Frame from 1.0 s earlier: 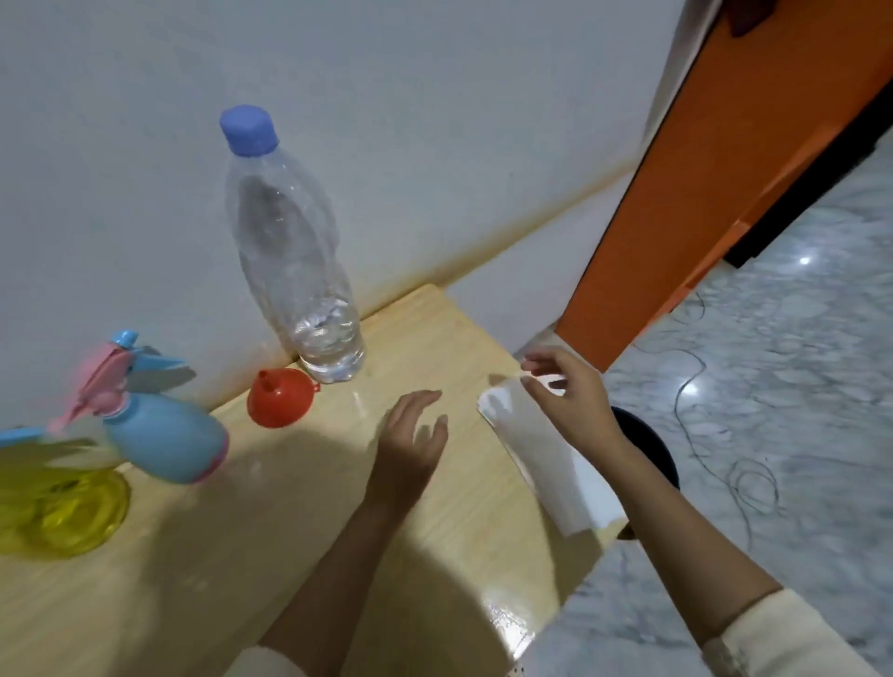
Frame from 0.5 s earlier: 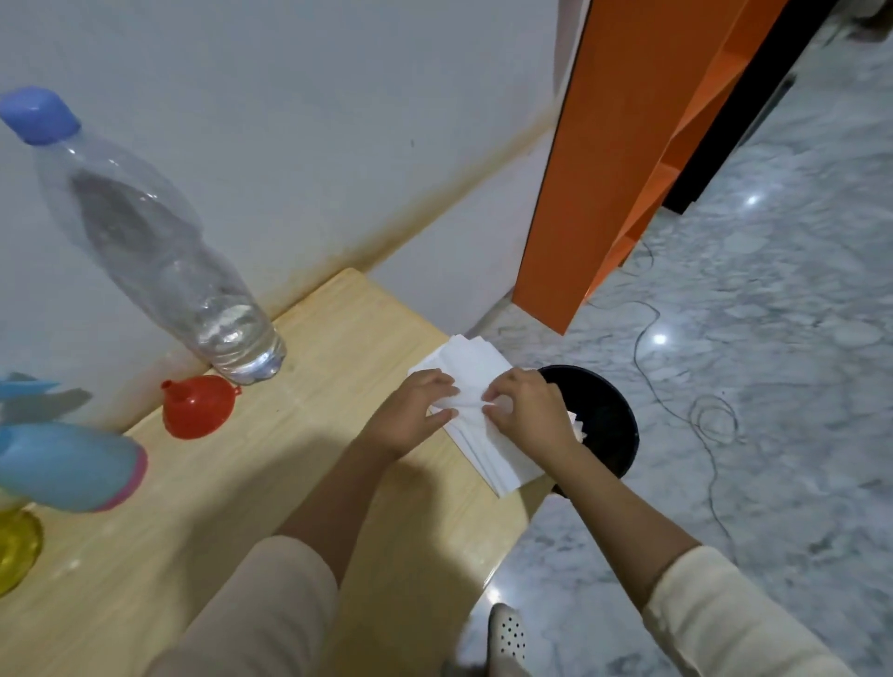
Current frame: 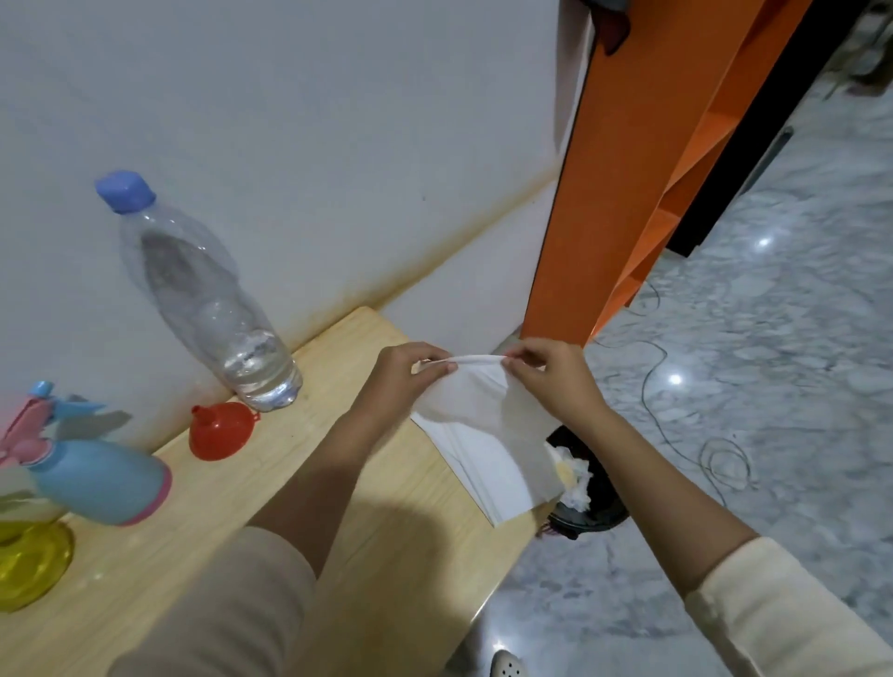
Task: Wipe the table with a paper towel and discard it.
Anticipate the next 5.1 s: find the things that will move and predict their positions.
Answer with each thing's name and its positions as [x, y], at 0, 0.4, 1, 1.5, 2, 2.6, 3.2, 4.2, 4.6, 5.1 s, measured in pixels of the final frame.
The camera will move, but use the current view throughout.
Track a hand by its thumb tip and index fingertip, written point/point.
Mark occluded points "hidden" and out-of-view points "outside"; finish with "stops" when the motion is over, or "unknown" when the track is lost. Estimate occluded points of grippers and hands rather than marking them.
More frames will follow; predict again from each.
white paper towel sheet: [477, 366] [387, 408] [358, 574] [307, 582] [288, 491] [226, 506] outside outside outside outside
left hand: [454, 365]/[456, 364] [360, 418]/[362, 414] [333, 582]/[332, 585] [192, 661]/[172, 629] [199, 649]/[159, 617] outside/[156, 652] outside outside outside outside
right hand: [505, 361]/[501, 363] [420, 390]/[414, 393] [391, 527]/[391, 498] [317, 561]/[359, 505] [254, 499]/[307, 441] [210, 546]/[230, 487] outside/[14, 673] outside outside outside

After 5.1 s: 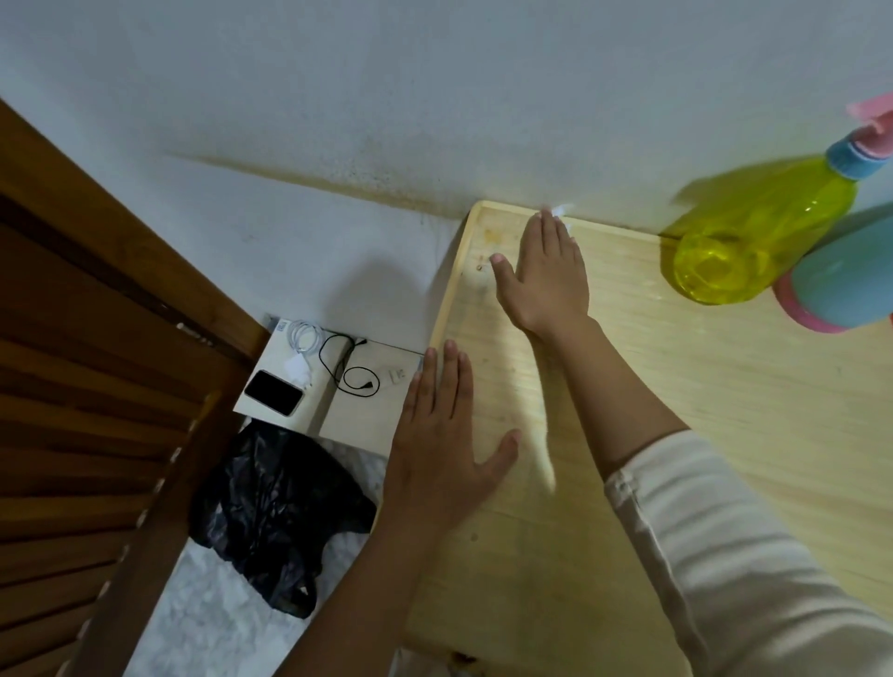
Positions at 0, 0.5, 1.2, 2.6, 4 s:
white paper towel sheet: [558, 216] [512, 205] [617, 285] outside outside
left hand: [515, 426]/[459, 349] [514, 426]/[459, 346] [515, 430]/[458, 346] [569, 609]/[503, 495] [500, 655]/[469, 600]
right hand: [499, 252]/[540, 212] [479, 249]/[494, 208] [592, 328]/[595, 291] outside outside

